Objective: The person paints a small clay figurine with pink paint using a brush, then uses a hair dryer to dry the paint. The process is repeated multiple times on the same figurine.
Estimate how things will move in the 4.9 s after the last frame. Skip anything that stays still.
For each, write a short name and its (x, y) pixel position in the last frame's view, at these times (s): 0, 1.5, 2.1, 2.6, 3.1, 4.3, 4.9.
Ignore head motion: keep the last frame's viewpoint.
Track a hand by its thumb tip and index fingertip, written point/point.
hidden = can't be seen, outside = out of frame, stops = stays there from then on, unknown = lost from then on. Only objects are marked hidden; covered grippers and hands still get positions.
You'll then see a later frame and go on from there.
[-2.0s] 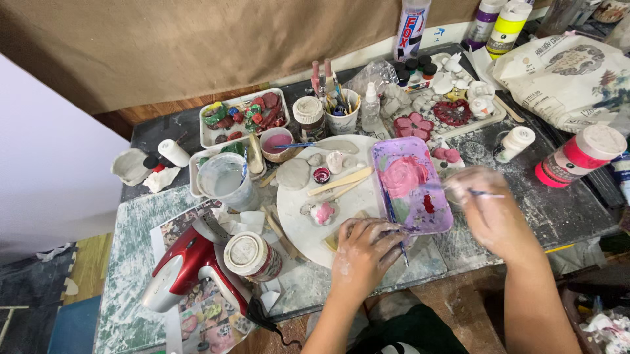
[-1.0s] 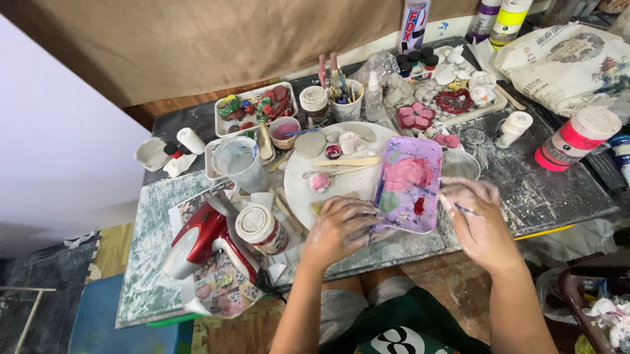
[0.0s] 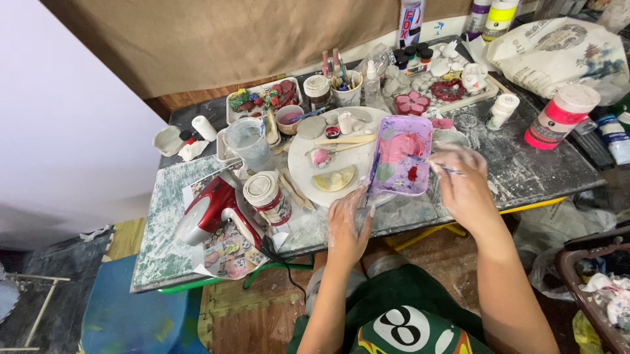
left hand: (370, 216)/(363, 189) (368, 219)/(363, 197) (370, 218)/(364, 196) (386, 206)/(373, 175) (381, 199)/(372, 174) stops
right hand: (437, 169)/(432, 163) (435, 171)/(435, 166) (444, 161)/(448, 165) (429, 168)/(426, 162) (434, 170)/(431, 164) (431, 173)/(425, 162) (442, 171)/(437, 165)

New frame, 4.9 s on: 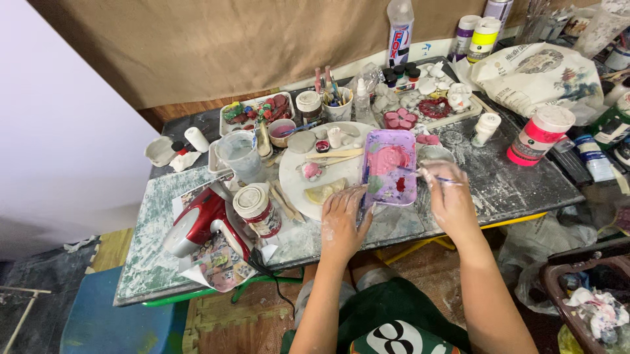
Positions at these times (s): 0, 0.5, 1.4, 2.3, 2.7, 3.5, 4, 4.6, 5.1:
thin blue paintbrush: (430, 176) (434, 167) (428, 171) (426, 173) (421, 169) (425, 175) (419, 172) (418, 175) (413, 174)
right hand: (432, 180)/(428, 175) (440, 163)/(435, 166) (426, 169)/(423, 171) (423, 170)/(422, 171) (423, 167)/(420, 166) (425, 173)/(420, 173) (422, 173)/(417, 167) (421, 175)/(418, 174) (418, 177)/(414, 171)

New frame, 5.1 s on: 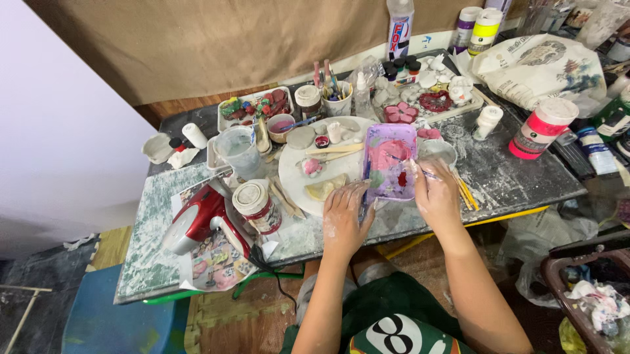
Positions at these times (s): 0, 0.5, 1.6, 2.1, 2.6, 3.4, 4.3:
thin blue paintbrush: (414, 168) (414, 165) (416, 166) (412, 167) (421, 174) (425, 166) (447, 161)
right hand: (420, 171)/(416, 165) (418, 168)/(416, 164) (417, 169)/(413, 164) (416, 171)/(413, 164) (418, 170)/(413, 172) (424, 166)/(422, 165) (454, 155)/(447, 162)

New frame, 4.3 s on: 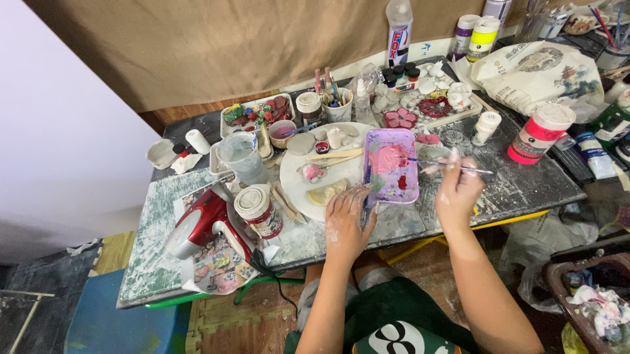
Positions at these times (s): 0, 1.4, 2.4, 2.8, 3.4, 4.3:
thin blue paintbrush: (446, 165) (442, 169) (419, 174) (420, 179) (399, 189) (394, 193)
left hand: (373, 211)/(366, 189) (332, 205)/(328, 191) (355, 216)/(344, 194) (360, 221)/(350, 192) (362, 220)/(352, 193) (316, 220)/(309, 202)
right hand: (453, 159)/(445, 166) (447, 160)/(440, 165) (420, 170)/(418, 170) (421, 175)/(418, 175) (396, 202)/(403, 188) (413, 217)/(416, 195)

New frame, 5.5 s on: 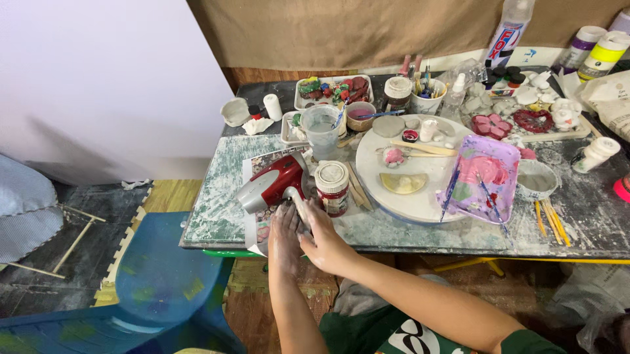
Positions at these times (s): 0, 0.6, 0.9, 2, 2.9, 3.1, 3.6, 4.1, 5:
red and silver hair dryer: (279, 183) (252, 199) (334, 164) (515, 154) (456, 123) (455, 124) (439, 133) (449, 132) (431, 144)
left hand: (276, 214)/(285, 203) (282, 223)/(286, 216) (344, 208)/(343, 197) (493, 188)/(492, 152) (382, 174)/(382, 151) (383, 178)/(381, 154) (385, 185)/(383, 160) (386, 190)/(382, 162) (387, 191)/(383, 163)
right hand: (303, 240)/(304, 200) (304, 249)/(299, 209) (347, 232)/(360, 191) (493, 203)/(482, 195) (468, 170)/(499, 139) (466, 169)/(498, 136) (457, 180)/(482, 142) (463, 178)/(490, 141) (453, 186)/(473, 148)

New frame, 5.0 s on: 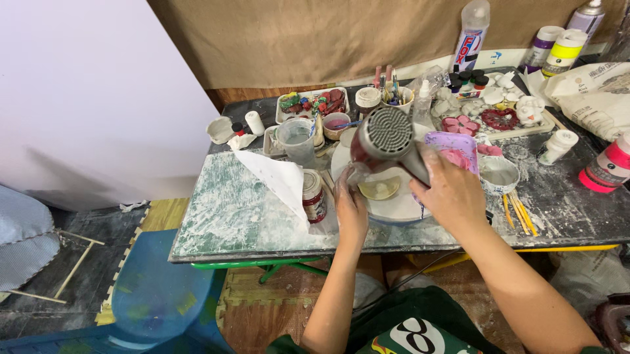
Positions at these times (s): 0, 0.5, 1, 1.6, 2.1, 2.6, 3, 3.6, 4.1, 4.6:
red and silver hair dryer: (386, 146) (426, 129) (494, 137) (476, 141) (420, 155) (386, 160) (378, 159) (378, 158) (378, 154) (364, 150)
left hand: (355, 193)/(348, 167) (354, 190)/(342, 168) (355, 192)/(344, 170) (398, 192)/(398, 187) (407, 197)/(409, 189) (399, 198)/(397, 193) (394, 195)/(388, 192) (390, 195)/(383, 200) (380, 189)/(383, 184) (316, 182)/(298, 167)
right hand: (409, 183)/(423, 146) (438, 169)/(468, 141) (479, 189)/(515, 167) (456, 198)/(481, 178) (412, 210)/(441, 179) (386, 227)/(411, 193) (379, 233)/(387, 207) (377, 234)/(377, 213) (378, 229)/(377, 207) (364, 221)/(364, 217)

